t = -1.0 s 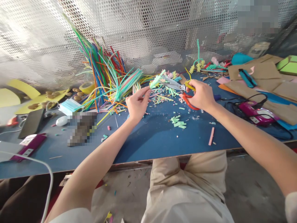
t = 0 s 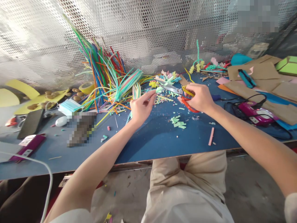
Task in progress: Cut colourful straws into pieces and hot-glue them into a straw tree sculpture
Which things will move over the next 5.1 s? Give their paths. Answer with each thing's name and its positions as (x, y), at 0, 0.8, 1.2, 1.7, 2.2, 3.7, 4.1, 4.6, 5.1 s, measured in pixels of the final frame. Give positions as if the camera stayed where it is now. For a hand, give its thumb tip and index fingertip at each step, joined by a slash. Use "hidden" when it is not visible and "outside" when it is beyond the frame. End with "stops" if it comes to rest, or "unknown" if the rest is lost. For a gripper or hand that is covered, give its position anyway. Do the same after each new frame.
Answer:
scissors with red and yellow handles: (181, 92) (183, 91) (181, 95) (181, 96) (178, 98) (181, 94) (184, 93) (192, 89) (188, 93)
mint green straw branch: (165, 85) (172, 100) (174, 104) (175, 107) (174, 108) (164, 85) (164, 86) (166, 90) (168, 92)
left hand: (155, 95)/(156, 93) (160, 104)/(165, 100) (161, 105)/(167, 103) (163, 106)/(168, 105) (167, 111)/(168, 111) (157, 96)/(157, 95) (155, 95)/(156, 94) (156, 98)/(157, 95) (157, 99)/(159, 96)
right hand: (181, 99)/(189, 98) (176, 100)/(181, 94) (175, 105)/(181, 99) (175, 105)/(179, 100) (174, 106)/(181, 100) (179, 102)/(190, 98) (181, 99)/(192, 98) (184, 101)/(197, 88) (182, 103)/(195, 93)

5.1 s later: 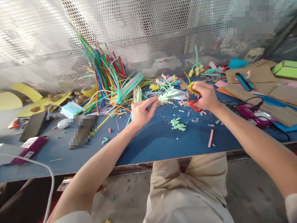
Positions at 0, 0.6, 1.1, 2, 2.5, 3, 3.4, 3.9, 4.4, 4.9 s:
scissors with red and yellow handles: (187, 95) (195, 89) (190, 101) (192, 88) (185, 94) (184, 98) stops
blue hot glue gun: (196, 98) (196, 98) (196, 98) (196, 98) (196, 98) (196, 98) (196, 98) (203, 97) (217, 70) (192, 95)
mint green straw branch: (168, 95) (169, 97) (171, 103) (171, 99) (171, 101) (173, 106) (175, 109) (175, 112) (175, 113) (173, 106)
left hand: (157, 102)/(159, 99) (156, 102)/(158, 99) (158, 106)/(162, 102) (160, 105)/(161, 101) (160, 105)/(162, 104) (164, 110)/(166, 111) (163, 111)/(165, 113) (164, 112)/(165, 111) (163, 113)/(165, 113) (162, 109)/(165, 109)
right hand: (182, 105)/(194, 96) (187, 102)/(198, 93) (184, 113)/(193, 101) (186, 95)/(196, 95) (186, 93)/(184, 89) (180, 105)/(179, 105) (191, 93)/(193, 94) (203, 101)/(202, 96) (209, 77)/(212, 78) (189, 100)/(194, 98)

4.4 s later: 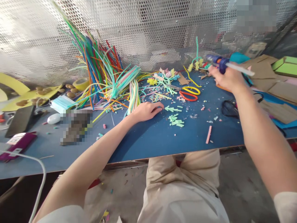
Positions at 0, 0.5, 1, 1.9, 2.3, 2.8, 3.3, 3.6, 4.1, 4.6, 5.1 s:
blue hot glue gun: (220, 63) (194, 89) (196, 89) (192, 79) (180, 94) (180, 99) (190, 97) (191, 100) (190, 99) (188, 101) (188, 101)
mint green straw branch: (173, 110) (171, 102) (172, 104) (169, 98) (167, 103) (166, 107) (168, 108) (168, 111) (168, 111) (169, 113) (170, 114)
left hand: (161, 109)/(163, 109) (160, 105)/(162, 105) (162, 106)/(164, 104) (156, 100)/(161, 99) (153, 106)/(158, 102) (158, 110)/(160, 105) (159, 112)/(159, 109) (160, 113)/(159, 111) stops
right hand: (209, 72)/(212, 74) (187, 96)/(192, 94) (189, 96)/(196, 95) (186, 89)/(198, 86) (177, 102)/(182, 99) (176, 107)/(180, 103) (181, 105)/(188, 106) (192, 97)/(197, 109) (192, 94)/(197, 109) (192, 96)/(196, 110) (193, 96)/(195, 111)

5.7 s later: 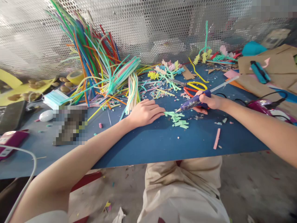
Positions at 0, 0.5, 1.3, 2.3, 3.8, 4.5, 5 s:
blue hot glue gun: (195, 101) (194, 102) (197, 90) (186, 89) (186, 89) (186, 89) (192, 92)
mint green straw branch: (173, 114) (172, 114) (172, 110) (169, 102) (170, 108) (171, 109) (173, 107)
left hand: (163, 115)/(164, 112) (163, 115)/(164, 112) (161, 112)/(162, 109) (159, 105)/(159, 103) (162, 110)/(162, 107) stops
right hand: (201, 96)/(199, 111) (199, 98)/(197, 113) (192, 95)/(195, 97) (180, 115)/(175, 117) (179, 105)/(178, 106) (179, 106)/(178, 107) (196, 97)/(190, 86)

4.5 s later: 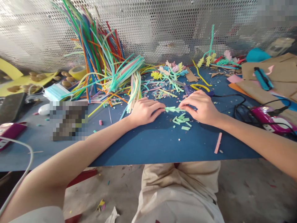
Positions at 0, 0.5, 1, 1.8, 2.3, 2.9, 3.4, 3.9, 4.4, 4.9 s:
blue hot glue gun: (190, 91) (194, 95) (195, 88) (200, 97) (198, 100) (198, 99) (198, 99) (201, 87) (198, 94) (210, 91)
left hand: (164, 110)/(164, 109) (163, 109)/(163, 107) (162, 107)/(162, 106) (163, 108)/(162, 107) (163, 108)/(163, 107) (163, 108)/(162, 107) (162, 108)/(162, 107) (160, 105)/(160, 104) (161, 106)/(161, 105) (162, 107)/(161, 105)
right hand: (181, 107)/(181, 109) (198, 100)/(193, 89) (200, 97)/(197, 88) (202, 97)/(203, 111) (197, 104)/(204, 113) (198, 103)/(205, 111) (199, 102)/(206, 111) (201, 94)/(203, 86) (201, 97)/(191, 92) (185, 112)/(185, 113)

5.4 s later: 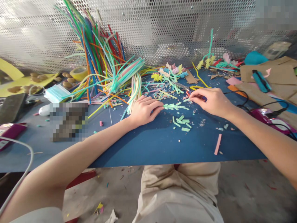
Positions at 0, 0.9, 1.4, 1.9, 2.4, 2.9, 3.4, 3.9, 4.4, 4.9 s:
blue hot glue gun: (200, 97) (200, 97) (200, 97) (200, 97) (200, 97) (200, 97) (200, 97) (198, 96) (201, 96) (203, 84)
right hand: (191, 100)/(190, 101) (185, 110)/(186, 111) (185, 110)/(185, 112) (185, 110)/(186, 108) (184, 111)/(182, 108) (183, 110)/(179, 111) (185, 107)/(181, 107) (204, 94)/(196, 92) (211, 100)/(200, 94) (201, 90)/(202, 82)

